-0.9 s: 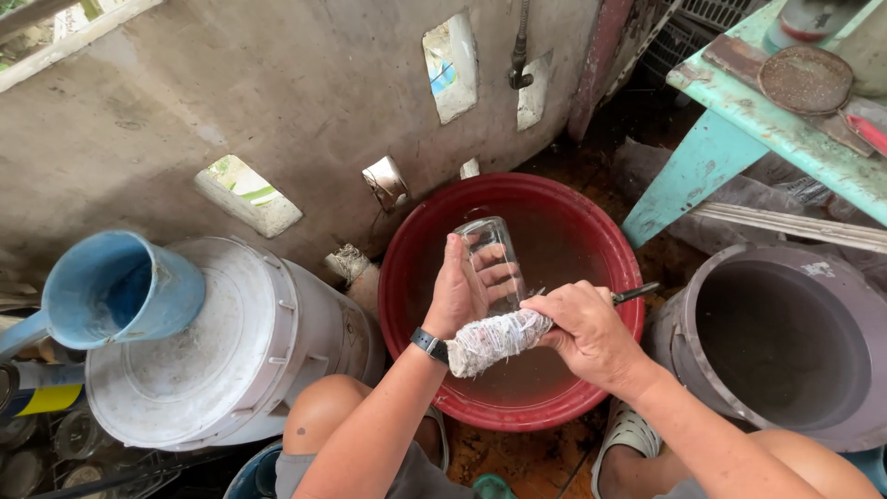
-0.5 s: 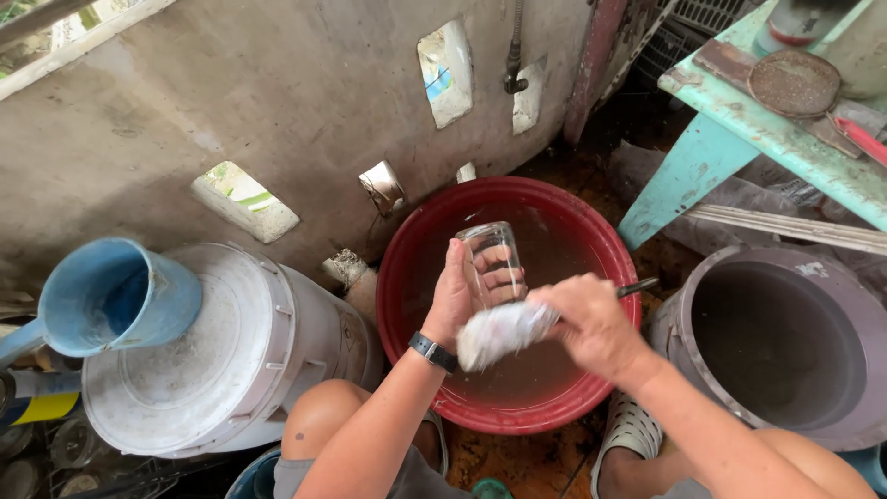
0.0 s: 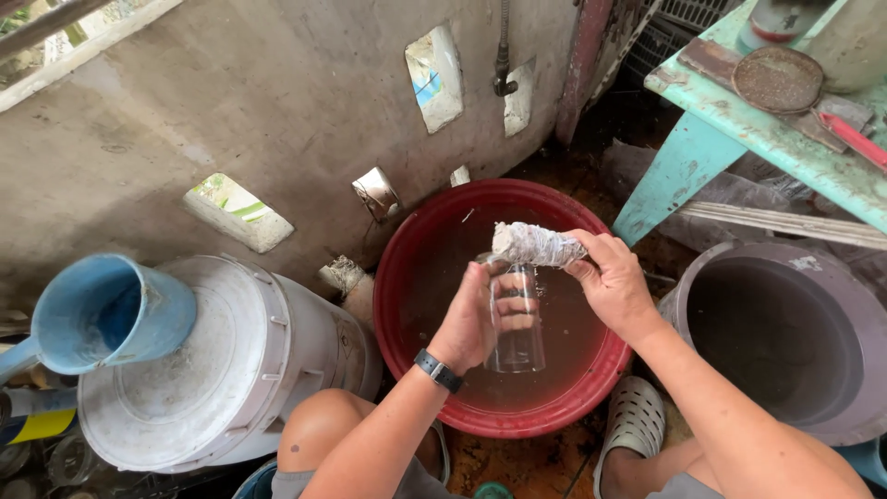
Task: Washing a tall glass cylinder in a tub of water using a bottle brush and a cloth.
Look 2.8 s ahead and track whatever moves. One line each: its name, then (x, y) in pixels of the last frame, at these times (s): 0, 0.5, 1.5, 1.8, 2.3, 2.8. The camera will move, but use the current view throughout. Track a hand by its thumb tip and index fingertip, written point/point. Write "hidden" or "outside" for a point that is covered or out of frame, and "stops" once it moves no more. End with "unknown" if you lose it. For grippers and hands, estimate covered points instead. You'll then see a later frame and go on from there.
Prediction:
tall clear glass cylinder: (511, 313) (510, 307) (485, 277) (482, 271) (502, 302) (503, 292)
cloth-wrapped bottle brush with black handle: (565, 251) (535, 288) (563, 272) (546, 303) (570, 255) (519, 308)
left hand: (475, 261)/(512, 260) (474, 259)/(503, 260) (443, 242)/(466, 235) (452, 241)/(467, 236) (467, 252)/(491, 245) (474, 253)/(514, 262)
right hand: (550, 275)/(553, 247) (527, 305)/(529, 270) (548, 303)/(550, 265) (536, 324)/(537, 285) (551, 277)/(556, 246) (527, 303)/(517, 281)

